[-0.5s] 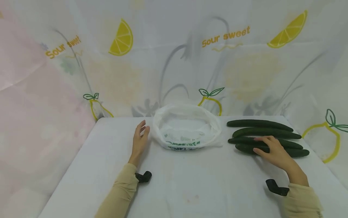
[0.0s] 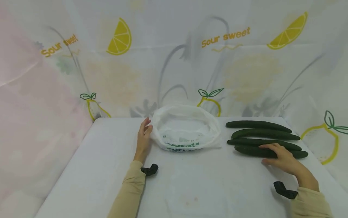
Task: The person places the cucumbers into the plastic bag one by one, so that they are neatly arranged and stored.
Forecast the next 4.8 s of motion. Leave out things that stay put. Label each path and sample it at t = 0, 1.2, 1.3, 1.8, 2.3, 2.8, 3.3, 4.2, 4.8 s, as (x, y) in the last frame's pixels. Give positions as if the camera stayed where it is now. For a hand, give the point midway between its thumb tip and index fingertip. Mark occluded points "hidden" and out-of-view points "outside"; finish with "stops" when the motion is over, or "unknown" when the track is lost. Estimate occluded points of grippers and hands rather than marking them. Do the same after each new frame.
dark green cucumber: (271, 153) (270, 153) (270, 153) (269, 144) (272, 136) (279, 122) (276, 120) (273, 120) (263, 120)
right hand: (258, 155) (261, 154) (261, 154) (264, 145) (270, 138) (271, 131) (263, 128) (258, 124) (250, 123)

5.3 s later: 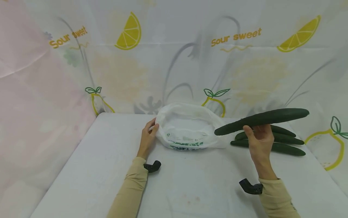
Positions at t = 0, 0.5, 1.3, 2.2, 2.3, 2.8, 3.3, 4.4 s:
dark green cucumber: (260, 119) (244, 117) (220, 118) (196, 124) (194, 124) (191, 130) (189, 131) (187, 136)
right hand: (246, 122) (232, 121) (213, 125) (192, 125) (190, 126) (185, 130) (184, 132) (180, 137)

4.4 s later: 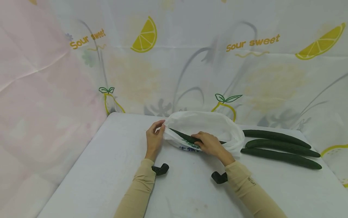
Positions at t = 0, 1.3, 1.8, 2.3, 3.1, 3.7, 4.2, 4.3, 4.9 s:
right hand: (190, 140) (192, 143) (195, 144) (199, 146) (220, 143) (245, 141) (263, 143) (266, 144) (272, 151)

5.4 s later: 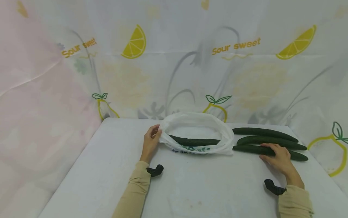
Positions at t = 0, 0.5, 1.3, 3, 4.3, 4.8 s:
dark green cucumber: (270, 151) (270, 151) (279, 140) (295, 126) (241, 124) (221, 126)
right hand: (259, 151) (260, 151) (273, 140) (289, 124) (234, 125) (219, 127)

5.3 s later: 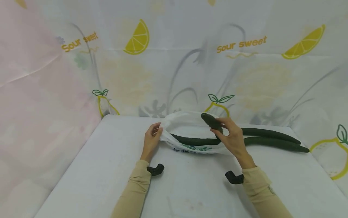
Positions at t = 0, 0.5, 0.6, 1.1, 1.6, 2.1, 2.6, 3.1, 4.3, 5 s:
dark green cucumber: (216, 125) (210, 127) (210, 127) (203, 127) (197, 129) (196, 129) (195, 131) stops
right hand: (211, 127) (202, 127) (200, 127) (196, 127) (191, 129) (189, 129) (188, 131) stops

